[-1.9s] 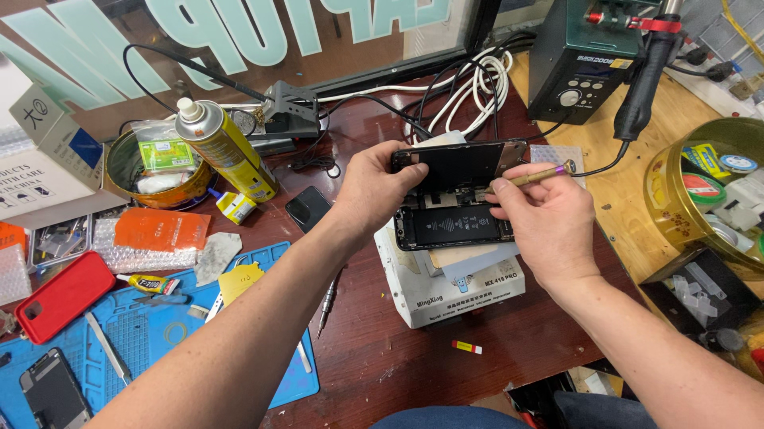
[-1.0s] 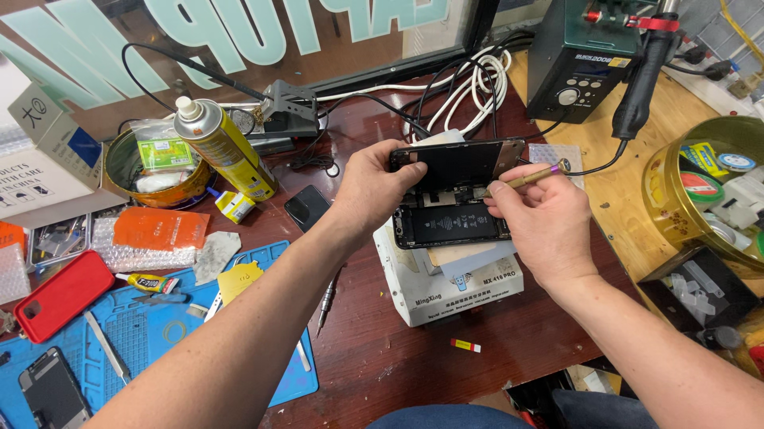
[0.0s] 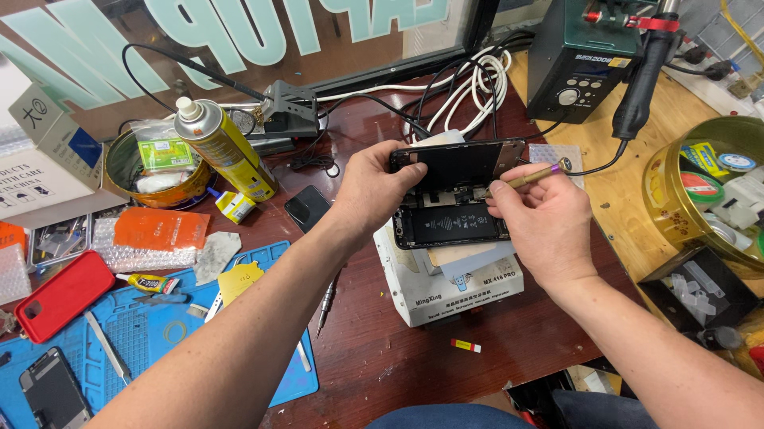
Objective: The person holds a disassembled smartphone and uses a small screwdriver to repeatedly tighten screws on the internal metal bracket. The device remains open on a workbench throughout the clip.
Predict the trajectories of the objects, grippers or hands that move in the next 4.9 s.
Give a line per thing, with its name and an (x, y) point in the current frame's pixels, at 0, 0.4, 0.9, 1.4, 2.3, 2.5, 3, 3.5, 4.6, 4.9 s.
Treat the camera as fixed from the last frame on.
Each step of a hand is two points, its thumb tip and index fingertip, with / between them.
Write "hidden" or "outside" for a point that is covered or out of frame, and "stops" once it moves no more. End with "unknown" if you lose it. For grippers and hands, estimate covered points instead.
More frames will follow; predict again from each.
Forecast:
gold precision screwdriver with purple band: (529, 178) (527, 178) (545, 170) (486, 74) (467, 101) (465, 108) (467, 51) (473, 76) stops
left hand: (424, 166)/(426, 167) (425, 167)/(426, 165) (428, 158)/(428, 163) (422, 158)/(427, 180) (429, 173)/(434, 185) (428, 170)/(432, 183) (427, 143)/(421, 143) stops
right hand: (496, 185)/(501, 180) (495, 187)/(499, 183) (516, 172)/(523, 166) (472, 93)/(509, 16) (454, 119)/(465, 67) (453, 123)/(464, 70) (456, 66)/outside (453, 85)/(494, 19) stops

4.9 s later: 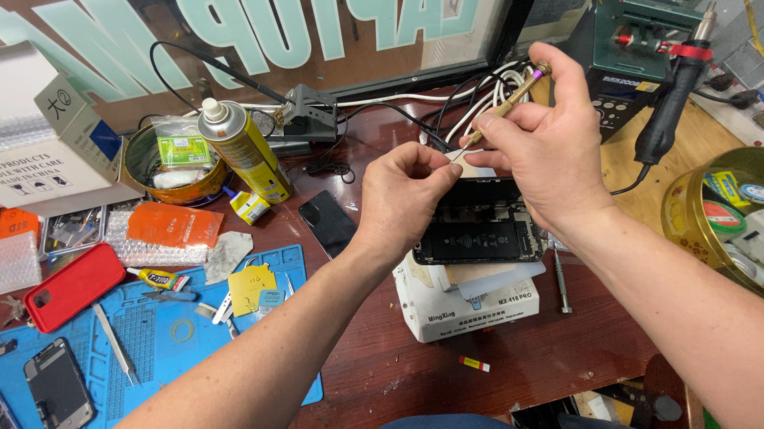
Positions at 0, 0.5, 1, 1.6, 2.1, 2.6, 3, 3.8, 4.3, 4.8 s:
gold precision screwdriver with purple band: (504, 107) (504, 108) (502, 109) (507, 106) (562, 177) (548, 194) (544, 196) (538, 196) (525, 202) (522, 200)
left hand: (457, 166)/(449, 172) (456, 167)/(446, 167) (453, 166)/(448, 173) (453, 166)/(446, 167) (460, 182)/(451, 153) (464, 218)/(454, 144) (464, 218)/(453, 146) (442, 210)/(451, 147) (430, 200)/(451, 155) (427, 157)/(439, 156)
right hand: (488, 118)/(531, 48) (488, 117)/(532, 49) (488, 117)/(529, 50) (492, 112)/(539, 43) (542, 187)/(611, 122) (525, 208)/(587, 151) (520, 209)/(578, 153) (517, 209)/(570, 153) (511, 212)/(543, 159) (511, 211)/(528, 171)

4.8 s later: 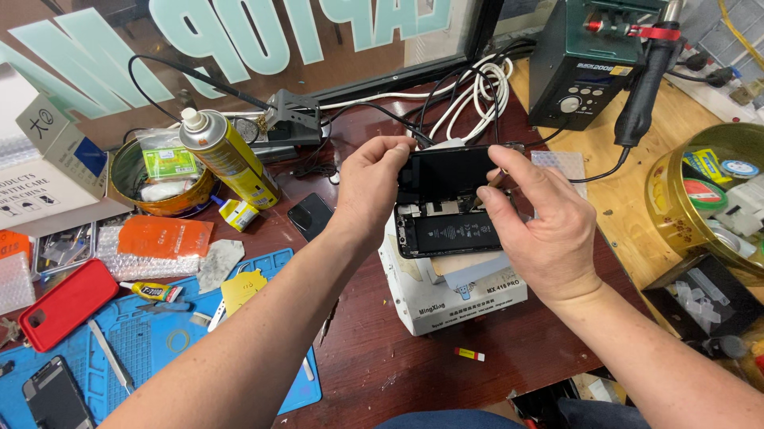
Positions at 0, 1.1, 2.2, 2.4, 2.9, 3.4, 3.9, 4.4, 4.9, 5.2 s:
gold precision screwdriver with purple band: (495, 179) (492, 180) (490, 180) (497, 181) (483, 177) (487, 191) (485, 189) (526, 172) (522, 181) (523, 178)
left hand: (405, 146)/(417, 144) (406, 150)/(418, 151) (404, 150)/(417, 153) (403, 150)/(417, 153) (398, 150)/(413, 158) (396, 155)/(413, 161) (397, 155)/(413, 161) (399, 154)/(415, 162) (443, 209)/(420, 142) (455, 215)/(421, 138)
right hand: (487, 190)/(498, 149) (484, 191)/(493, 143) (482, 190)/(492, 146) (482, 191)/(500, 149) (469, 194)/(481, 144) (488, 196)/(488, 152) (481, 191)/(480, 152) (516, 179)/(544, 125) (517, 185)/(548, 137) (517, 182)/(548, 138)

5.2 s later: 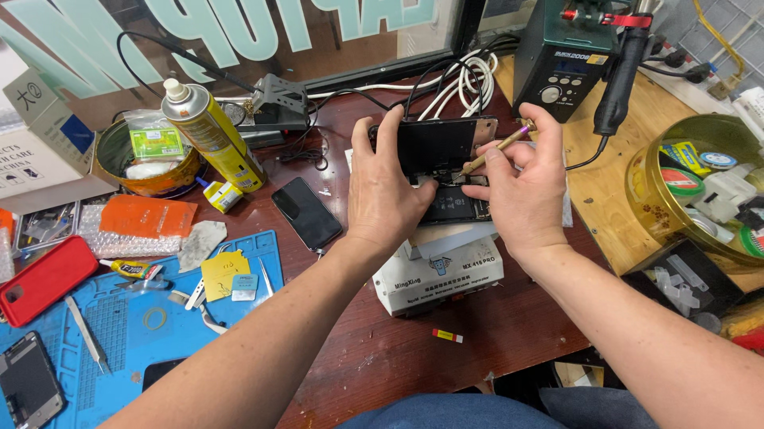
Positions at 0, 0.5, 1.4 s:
right hand: (489, 151)/(519, 109) (491, 150)/(521, 112) (468, 161)/(495, 114)

